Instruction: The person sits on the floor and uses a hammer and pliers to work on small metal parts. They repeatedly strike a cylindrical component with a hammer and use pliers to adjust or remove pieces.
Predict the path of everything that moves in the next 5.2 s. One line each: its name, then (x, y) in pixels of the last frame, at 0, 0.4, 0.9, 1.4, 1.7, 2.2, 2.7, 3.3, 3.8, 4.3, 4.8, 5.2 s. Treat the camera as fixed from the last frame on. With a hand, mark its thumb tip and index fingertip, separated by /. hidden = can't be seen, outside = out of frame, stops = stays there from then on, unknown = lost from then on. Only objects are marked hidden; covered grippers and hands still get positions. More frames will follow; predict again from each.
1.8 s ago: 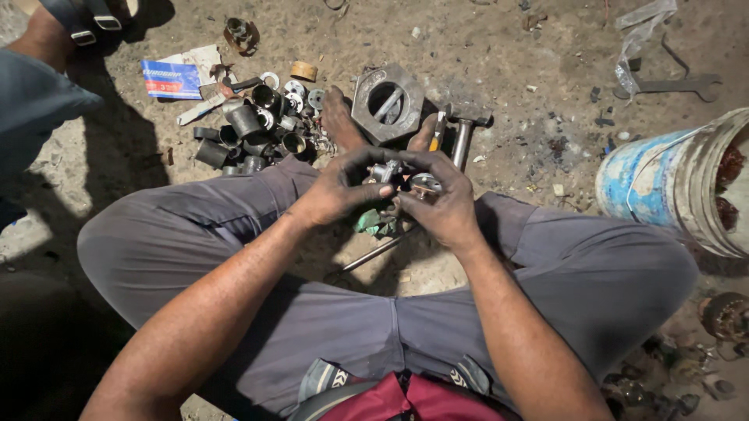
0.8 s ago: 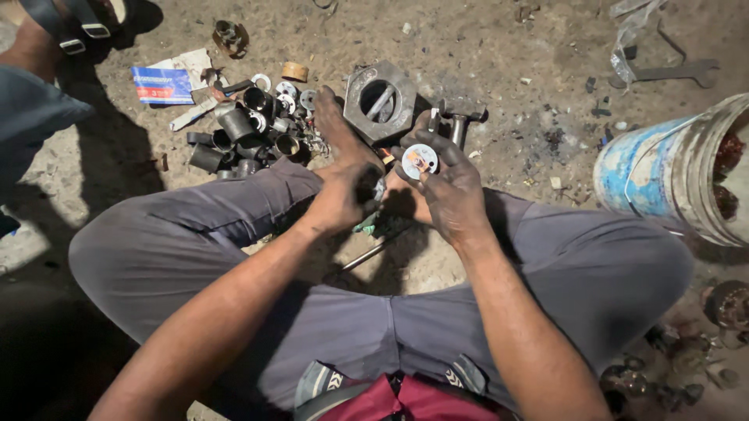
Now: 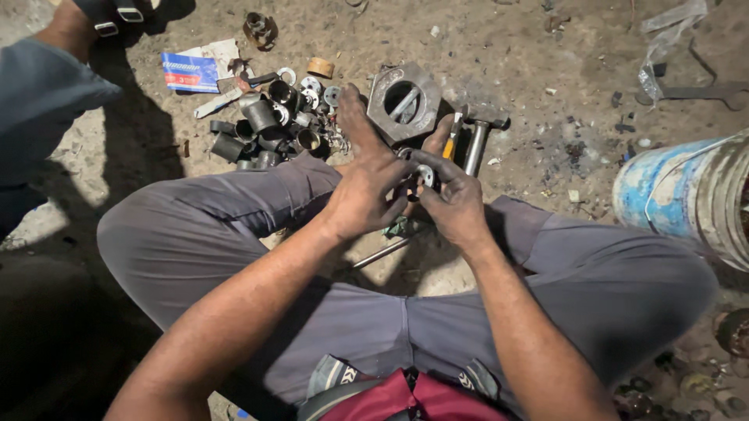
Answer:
round silver metal end cap: (425, 177) (431, 191) (432, 175) (415, 172) (415, 185) (416, 179) (414, 177) (415, 178) (408, 178) (410, 179) (383, 170) (367, 155)
left hand: (404, 199)/(411, 169) (374, 150)/(373, 132) (380, 154)/(379, 139) (403, 177)/(409, 170) (407, 186)/(411, 181) (398, 176)/(414, 170) (401, 175)/(416, 170) (404, 186)/(415, 169) (400, 170)/(413, 174) (400, 171)/(415, 171) (396, 171)/(409, 168) (352, 133)/(384, 137)
right hand: (420, 190)/(417, 155) (431, 184)/(420, 170) (449, 169)/(433, 143) (410, 197)/(419, 149) (405, 205)/(413, 164) (403, 199)/(419, 157) (403, 198)/(416, 155) (408, 195)/(427, 171) (415, 190)/(427, 177) (431, 172)/(434, 170) (444, 155)/(465, 152) (441, 142)/(451, 135)

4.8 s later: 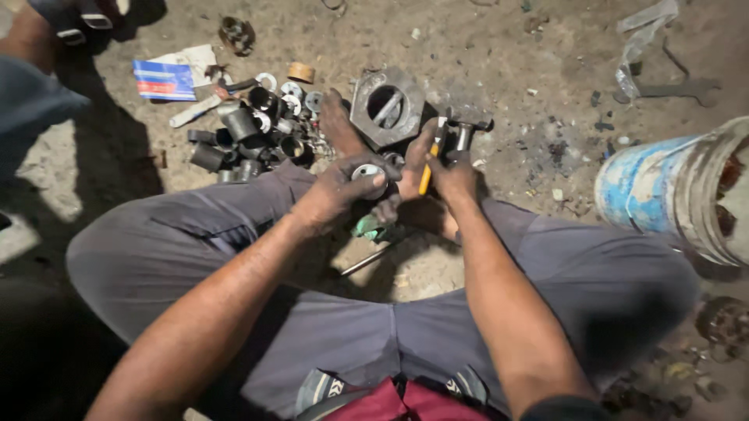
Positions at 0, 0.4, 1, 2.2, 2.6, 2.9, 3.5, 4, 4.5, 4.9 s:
yellow-handled pliers: (432, 156) (431, 135) (450, 366) (497, 345) (428, 254) (418, 246) (401, 249) (386, 255) (373, 273) (413, 270)
round silver metal end cap: (369, 178) (343, 167) (331, 214) (342, 214) (346, 203) (349, 199) (353, 189) (359, 199) (354, 187) (347, 192)
left hand: (382, 178)/(395, 175) (335, 142)/(368, 145) (310, 174)/(293, 114) (319, 173)/(306, 116) (337, 167)/(372, 175) (348, 167)/(373, 167) (342, 157)/(370, 164) (364, 171)/(384, 174) (344, 146)/(363, 167) (292, 144)/(378, 154)
right hand: (430, 157)/(450, 154) (426, 145)/(436, 138) (413, 276)/(445, 244) (446, 275)/(471, 249) (410, 251)/(417, 228) (409, 248)/(430, 216) (400, 252)/(402, 250) (394, 251)/(391, 251) (376, 278)/(373, 273) (417, 260)/(402, 248)

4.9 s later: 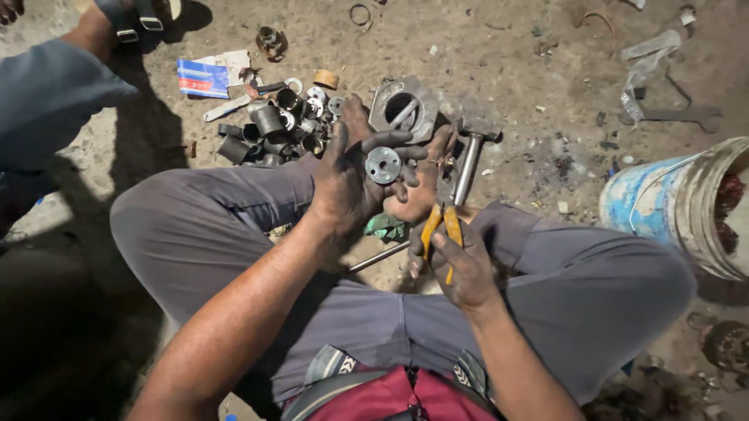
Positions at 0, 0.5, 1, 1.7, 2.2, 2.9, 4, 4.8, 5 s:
yellow-handled pliers: (445, 216) (449, 210) (445, 209) (424, 214) (428, 209) (430, 217) (413, 229) stops
round silver metal end cap: (383, 165) (391, 157) (338, 142) (310, 108) stops
small dark metal part with copper wire: (444, 163) (451, 154) (448, 155) (414, 166) (404, 162) (409, 169) (395, 176) (403, 168) (402, 166)
left hand: (336, 125)/(407, 140) (397, 170)/(401, 132) (356, 139)/(355, 105) (403, 171)/(408, 155) (395, 164)/(393, 146) (404, 176)/(407, 158) (402, 175)/(398, 176) (406, 175)/(406, 172) (404, 179)/(393, 183)
right hand: (440, 235)/(425, 227) (442, 228)/(427, 225) (444, 226)/(424, 225) (427, 232)/(408, 229) (419, 237)/(419, 231) (420, 235)/(422, 235) (415, 244)/(401, 244) (415, 241)/(401, 256) (414, 246)/(406, 254)

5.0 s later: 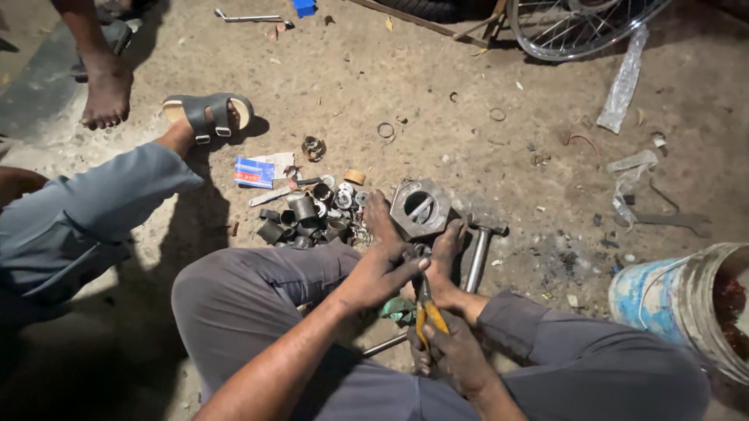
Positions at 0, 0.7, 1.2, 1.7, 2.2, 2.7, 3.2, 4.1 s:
yellow-handled pliers: (426, 306) (429, 304) (460, 297) (432, 291) (439, 293) (463, 285) (460, 283) (446, 304)
small dark metal part with copper wire: (421, 253) (414, 257) (408, 250) (404, 246) (420, 251) hidden hidden (426, 254)
left hand: (423, 265)/(412, 267) (410, 243)/(417, 258) (396, 227)/(403, 260) (387, 221)/(405, 245) (397, 228)/(405, 246) (425, 264)/(417, 286) (440, 288)/(436, 300) (416, 256)/(430, 256)
right hand: (429, 327)/(421, 335) (418, 324)/(425, 311) (443, 311)/(444, 311) (430, 312)/(436, 291) (430, 311)/(433, 293) (441, 301)/(444, 285) (437, 302)/(445, 285) (441, 324)/(440, 315)

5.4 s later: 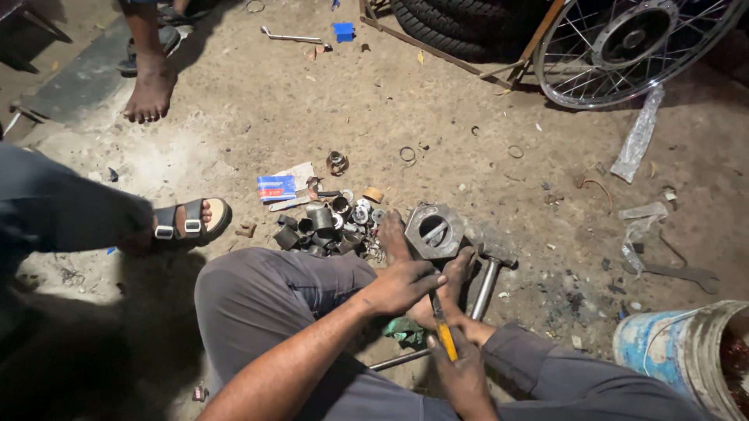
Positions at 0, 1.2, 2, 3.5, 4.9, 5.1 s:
yellow-handled pliers: (442, 329) (450, 322) (450, 323) (438, 327) (445, 335) (467, 328)
left hand: (444, 277)/(435, 276) (434, 270)/(444, 275) (437, 271)/(446, 281) (434, 262)/(414, 269) (436, 274)/(395, 224) (431, 266)/(410, 252)
right hand: (432, 342)/(440, 331) (447, 338)/(439, 336) (447, 340)/(440, 340) (440, 346)/(428, 364) (433, 347)/(437, 326) (457, 341)/(461, 327)

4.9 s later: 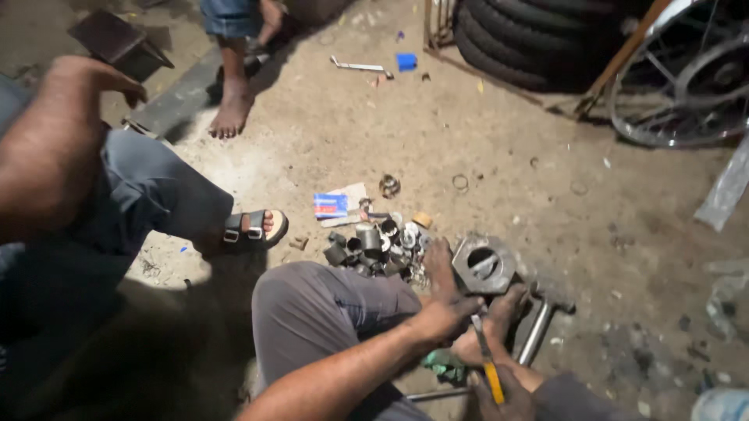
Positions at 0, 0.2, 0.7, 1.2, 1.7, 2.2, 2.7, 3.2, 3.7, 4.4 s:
yellow-handled pliers: (488, 365) (512, 359) (495, 343) (496, 350) (494, 354) (495, 350) (495, 352) (521, 352) (494, 354) (495, 358)
left hand: (481, 299)/(438, 244) (476, 291)/(452, 274) (481, 276)/(465, 303) (483, 292)/(474, 314) (484, 290)/(475, 309) (484, 287)/(472, 310) (485, 292)/(475, 308) (488, 292)/(473, 317) (487, 293)/(480, 313) (491, 294)/(473, 309)
right hand: (474, 375)/(480, 354) (500, 372)/(506, 357) (487, 364)/(482, 360) (488, 369)/(487, 366) (484, 373)/(486, 368) (486, 369)/(486, 365) (488, 370)/(489, 371) (501, 363)/(505, 367) (488, 374)/(487, 376) (485, 379)/(487, 376)

